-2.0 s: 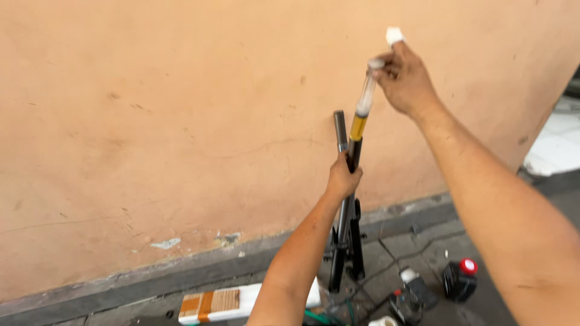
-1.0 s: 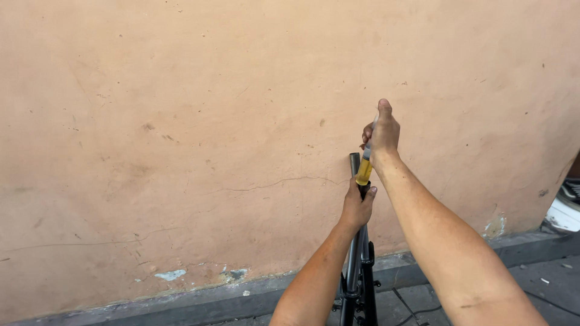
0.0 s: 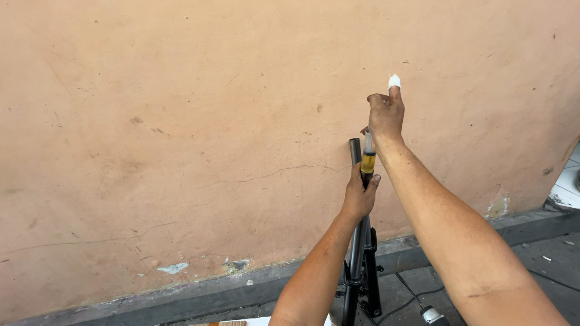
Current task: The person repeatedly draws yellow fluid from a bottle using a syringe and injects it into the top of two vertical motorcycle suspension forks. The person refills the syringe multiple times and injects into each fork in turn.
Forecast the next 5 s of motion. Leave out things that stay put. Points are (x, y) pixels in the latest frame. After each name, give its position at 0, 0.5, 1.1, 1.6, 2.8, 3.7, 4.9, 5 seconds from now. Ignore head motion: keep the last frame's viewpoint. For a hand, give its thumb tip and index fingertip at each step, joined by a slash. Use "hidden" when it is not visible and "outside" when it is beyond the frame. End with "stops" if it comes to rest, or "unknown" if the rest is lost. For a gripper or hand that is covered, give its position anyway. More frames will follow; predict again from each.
clear plastic syringe with tube: (370, 148) (366, 150) (358, 149) (359, 153) (342, 125) (346, 122) (406, 131) (420, 140)
black and chrome suspension fork: (357, 252) (356, 252) (352, 252) (353, 251) (344, 244) (335, 238) stops
left hand: (378, 175)/(367, 163) (376, 174)/(364, 163) (361, 165)/(359, 162) (363, 168)/(361, 165) (348, 184)/(337, 178) (331, 180)/(320, 179) (328, 191)/(316, 187) (331, 195)/(321, 191)
right hand: (372, 98)/(376, 91) (368, 105)/(372, 94) (356, 107)/(363, 112) (359, 114)/(361, 115) (336, 133)/(341, 109) (345, 130)/(349, 112) (409, 127)/(453, 112) (426, 136)/(458, 127)

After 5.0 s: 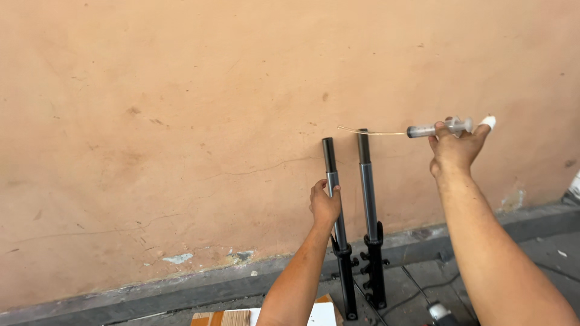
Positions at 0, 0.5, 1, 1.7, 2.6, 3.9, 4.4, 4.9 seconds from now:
clear plastic syringe with tube: (433, 129) (537, 285) outside outside outside outside outside outside
left hand: (336, 186)/(326, 182) (411, 308)/(404, 291) outside outside outside outside outside outside
right hand: (440, 125)/(475, 115) (550, 283)/outside outside outside (437, 324)/(447, 312) outside/(444, 286) outside/(449, 284) (458, 325)/(443, 284)

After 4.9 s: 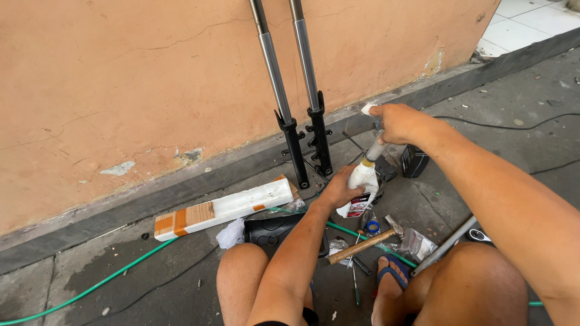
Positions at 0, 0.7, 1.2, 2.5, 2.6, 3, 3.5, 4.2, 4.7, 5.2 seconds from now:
clear plastic syringe with tube: (377, 148) (377, 147) (377, 146) (374, 117) (373, 117) (380, 122) (393, 124) (396, 131) (395, 127) (376, 144)
white oil bottle: (360, 189) (360, 188) (359, 189) (374, 183) (373, 185) (370, 191) (375, 191) (380, 197) (377, 196) (368, 196)
left hand: (363, 191)/(360, 168) (363, 191)/(360, 169) (362, 192)/(359, 169) (380, 174)/(365, 147) (384, 170)/(367, 144) (384, 180)/(373, 150) (388, 184)/(383, 148) (393, 190)/(389, 154) (391, 188)/(386, 152) (379, 190)/(371, 163)
right hand: (380, 140)/(369, 114) (381, 138)/(372, 108) (379, 137)/(371, 108) (377, 89)/(383, 88) (373, 95)/(383, 89) (393, 93)/(392, 93) (401, 85)/(405, 86) (406, 82)/(400, 92) (400, 82)/(400, 84) (373, 133)/(383, 113)

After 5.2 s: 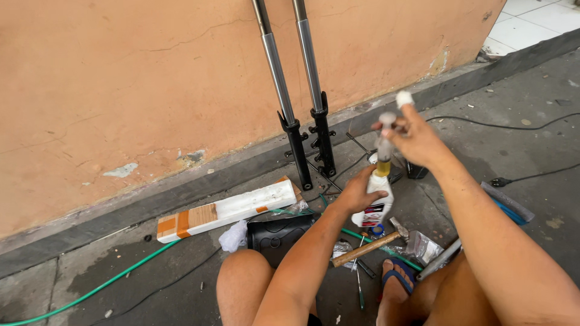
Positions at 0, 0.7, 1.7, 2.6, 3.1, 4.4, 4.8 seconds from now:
clear plastic syringe with tube: (384, 148) (372, 178) stops
white oil bottle: (375, 199) (362, 203) (365, 212) (358, 213) stops
left hand: (386, 194)/(378, 166) (372, 208)/(361, 190) (376, 197)/(368, 187) (375, 185)/(375, 175) stops
right hand: (382, 136)/(392, 115) (379, 175)/(367, 163) (374, 173)/(373, 157) (376, 169)/(371, 153) (376, 168)/(372, 151) (373, 164)/(372, 144) (373, 164)/(373, 144)

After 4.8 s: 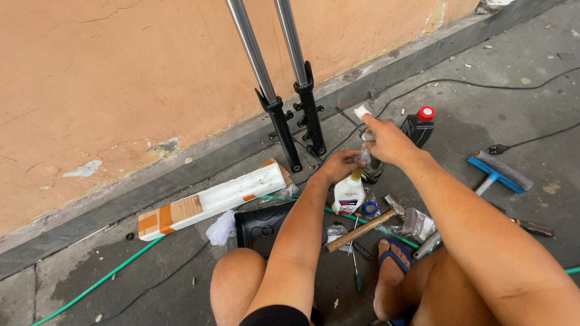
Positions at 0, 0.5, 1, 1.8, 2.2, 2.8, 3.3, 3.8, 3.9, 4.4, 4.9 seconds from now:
clear plastic syringe with tube: (364, 156) (360, 158) (356, 158) (385, 143) (396, 140) (422, 134) (444, 139) (426, 37) outside outside outside
black and chrome suspension fork: (264, 79) (264, 79) (264, 79) (264, 79) (264, 79) (264, 79) (264, 79) (254, 63) (254, 66) (255, 59) (263, 60)
left hand: (366, 164)/(365, 153) (361, 189)/(350, 158) (348, 195)/(344, 177) (349, 188)/(340, 169) (353, 178)/(354, 169) (358, 173)/(363, 169) (343, 162)/(342, 157) (257, 55)/(243, 49) (242, 29)/(222, 27) outside outside
right hand: (364, 145)/(364, 122) (359, 147)/(358, 131) (358, 150)/(355, 134) (397, 135)/(403, 119) (409, 132)/(415, 118) (436, 124)/(447, 110) (466, 118)/(486, 113) (483, 4)/outside outside outside outside

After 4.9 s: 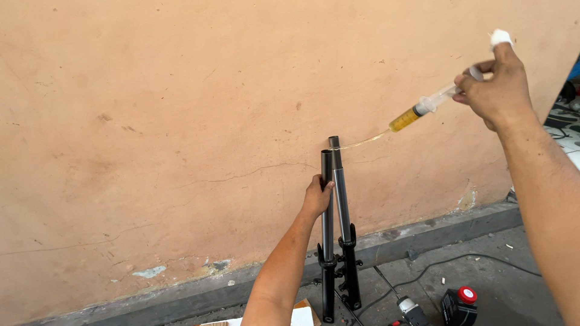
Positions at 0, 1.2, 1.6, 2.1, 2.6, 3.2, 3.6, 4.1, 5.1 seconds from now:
clear plastic syringe with tube: (426, 106) (358, 123) (362, 123) (355, 123) (354, 127) (351, 130) (352, 132) (351, 134) (350, 143)
black and chrome suspension fork: (327, 235) (340, 242) stops
left hand: (331, 181)/(324, 178) (352, 153)/(351, 154) (355, 155)/(353, 155) stops
right hand: (459, 77)/(480, 54) (368, 94)/(374, 82) (384, 71)/(363, 84) (365, 68)/(362, 94) (356, 77)/(358, 94) (352, 87)/(354, 91) (351, 92)/(360, 92) (347, 98)/(359, 92) (352, 108)/(357, 109)

